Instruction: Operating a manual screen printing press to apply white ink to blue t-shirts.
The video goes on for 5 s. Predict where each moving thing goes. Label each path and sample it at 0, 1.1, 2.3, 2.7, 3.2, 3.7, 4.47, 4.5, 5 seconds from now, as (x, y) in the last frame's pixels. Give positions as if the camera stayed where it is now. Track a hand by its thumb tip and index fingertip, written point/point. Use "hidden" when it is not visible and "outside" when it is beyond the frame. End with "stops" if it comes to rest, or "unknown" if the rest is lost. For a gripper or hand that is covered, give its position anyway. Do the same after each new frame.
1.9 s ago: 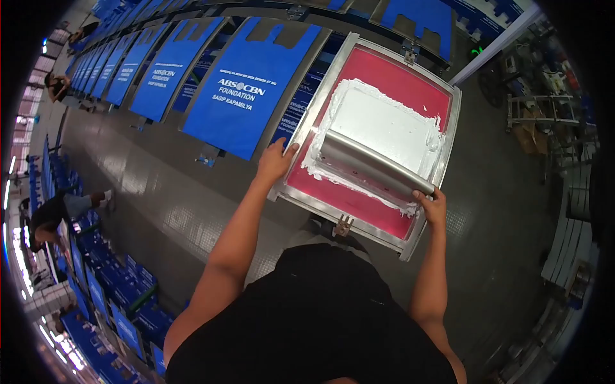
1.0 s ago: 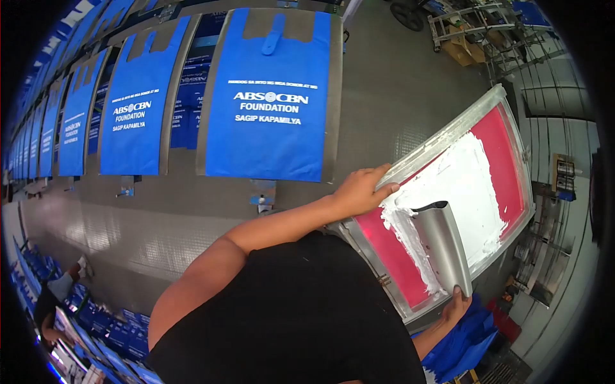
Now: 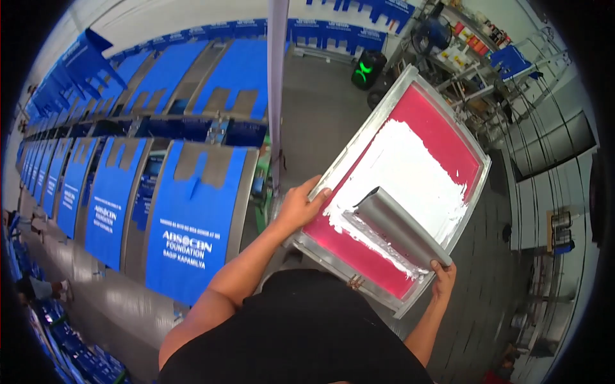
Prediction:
aluminum screen printing frame with red mesh: (399, 190) (317, 35) (262, 50) (254, 57) (254, 58) (253, 73) stops
metal-handled squeegee: (404, 228) (338, 34) (280, 25) (263, 27) (262, 28) (258, 45) (258, 43) (258, 43) (260, 30)
left hand: (329, 192)/(320, 180) (319, 37)/(308, 44) (318, 38)/(317, 44) (303, 33)/(305, 39) (302, 33)/(303, 38) (299, 48)/(300, 54) (295, 46)/(298, 52) (295, 47)/(298, 53) (279, 30)/(279, 30)
right hand: (434, 261)/(439, 254) (362, 30)/(358, 29) (273, 12)/(268, 15) (247, 19)/(243, 23) (245, 21)/(240, 25) (242, 36)/(237, 42) (242, 36)/(237, 41) (242, 35)/(237, 40) (239, 30)/(241, 33)

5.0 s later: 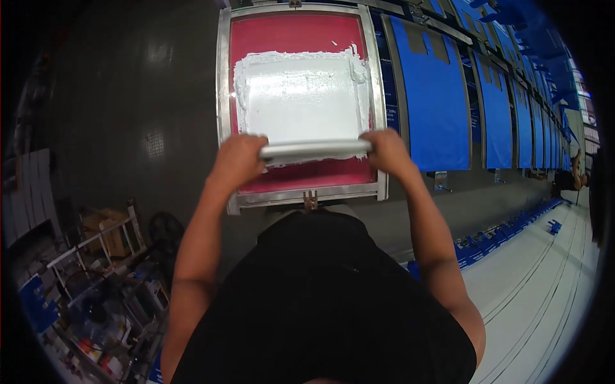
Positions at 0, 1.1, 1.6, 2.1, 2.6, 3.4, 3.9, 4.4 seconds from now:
metal-handled squeegee: (315, 150) (369, 102) (324, 97) (301, 127) (255, 133) (312, 86) (314, 134) (308, 165)
left hand: (259, 158)/(258, 151) (359, 55)/(374, 54) (278, 72)/(284, 64) (255, 148)/(256, 132) (271, 187)/(254, 180) (262, 109)/(262, 95) (260, 149)/(262, 135) (253, 175)/(253, 166)
right hand: (373, 152)/(363, 142) (360, 153)/(375, 145) (366, 134)/(369, 123) (354, 129)/(347, 120) (262, 76)/(249, 80) (369, 80)/(359, 73) (371, 135)/(366, 125) (369, 170)/(364, 159)

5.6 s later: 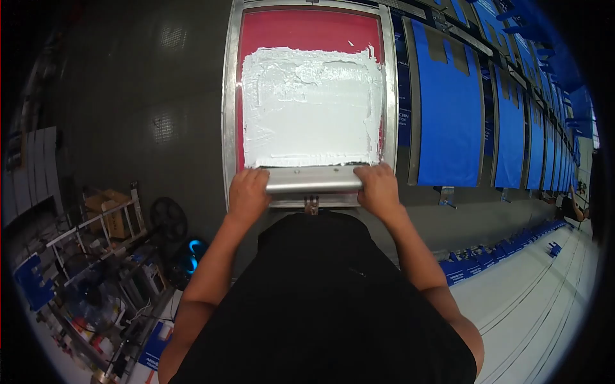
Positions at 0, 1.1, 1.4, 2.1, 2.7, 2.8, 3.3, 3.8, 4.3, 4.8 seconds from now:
metal-handled squeegee: (312, 179) (311, 71) (313, 171) (316, 122) (315, 105) (319, 70) (321, 88) (307, 48) (307, 52) (316, 177)
left hand: (264, 192)/(267, 177) (267, 75)/(264, 65) (263, 179)/(270, 163) (264, 126)/(269, 117) (266, 111)/(268, 102) (277, 74)/(274, 67) (270, 92)/(274, 84) (284, 179)/(278, 180) (316, 221)/(316, 231) (318, 214)/(316, 226)
right hand: (368, 189)/(359, 174) (365, 85)/(356, 73) (367, 179)/(355, 165) (369, 131)/(360, 117) (367, 116)/(358, 102) (370, 81)/(360, 67) (374, 100)/(364, 87) (368, 55)/(358, 45) (344, 58)/(330, 45) (343, 186)/(331, 171)

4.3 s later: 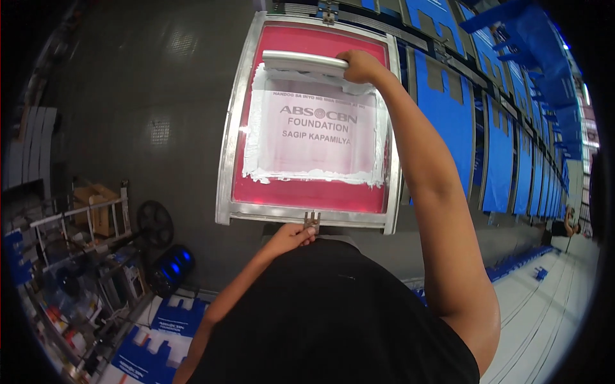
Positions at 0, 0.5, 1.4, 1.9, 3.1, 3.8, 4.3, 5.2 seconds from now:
metal-handled squeegee: (315, 64) (318, 182) (307, 160) (307, 162) (312, 120) (308, 185) (315, 139) (320, 104)
left hand: (314, 228)/(313, 239) (315, 222)/(312, 234) (311, 221)/(307, 229) (308, 225)/(305, 230) (269, 127)/(276, 111) (263, 192)/(266, 181) (265, 145)/(270, 130) (273, 107)/(277, 98)
right hand: (349, 72)/(336, 60) (343, 192)/(333, 177) (366, 169)/(360, 158) (364, 168)/(359, 157) (357, 128)/(350, 119) (357, 195)/(349, 182) (370, 150)/(361, 138) (365, 119)/(357, 109)

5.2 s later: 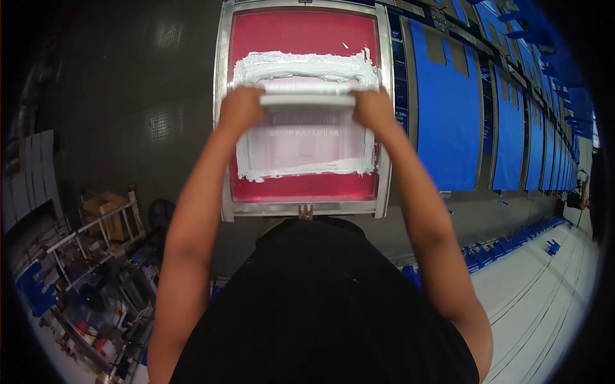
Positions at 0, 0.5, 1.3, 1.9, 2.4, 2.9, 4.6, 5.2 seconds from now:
aluminum screen printing frame with red mesh: (305, 104) (305, 104) (301, 111) (301, 117) (311, 111) (320, 113) (437, 132) (440, 127)
metal-handled squeegee: (307, 99) (307, 147) (293, 55) (304, 190) (310, 156) (317, 140) (443, 151) (447, 139)
left hand: (258, 109)/(261, 98) (258, 155)/(263, 143) (310, 222)/(310, 232) (309, 223)/(309, 235) (303, 218)/(298, 225) (294, 215)/(285, 214) (384, 167)/(375, 159) (389, 145)/(373, 139)
right hand: (359, 110)/(350, 99) (357, 151)/(350, 142) (351, 63)/(337, 51) (338, 199)/(327, 187) (366, 168)/(369, 152) (369, 147)/(371, 138) (478, 159)/(476, 151) (479, 150)/(476, 141)

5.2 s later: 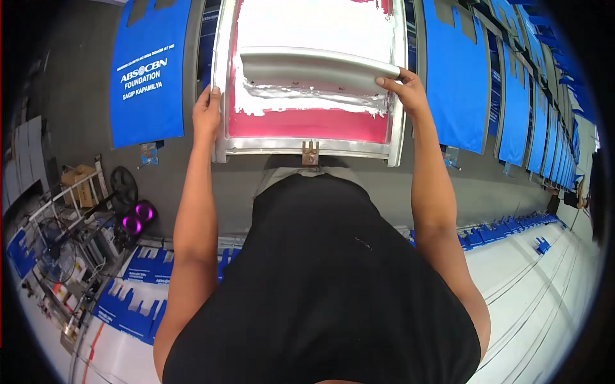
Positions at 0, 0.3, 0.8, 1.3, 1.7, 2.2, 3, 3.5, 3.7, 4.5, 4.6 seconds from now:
aluminum screen printing frame with red mesh: (312, 56) (305, 31) (304, 53) stops
metal-handled squeegee: (319, 69) (314, 66) (345, 283) (356, 300) (302, 248) (244, 247) (238, 277) (259, 275) (279, 282) (374, 344) (344, 343)
left hand: (219, 86)/(216, 84) (207, 88)/(199, 78) unknown
right hand: (380, 80)/(381, 71) (377, 78)/(381, 67) (421, 293)/(429, 273) (397, 301)/(400, 286) (341, 259)/(344, 246) (288, 266)/(288, 252) (279, 297)/(281, 290) (310, 297)/(310, 286) (336, 301)/(339, 287) (432, 335)/(439, 321) (416, 338)/(424, 324)

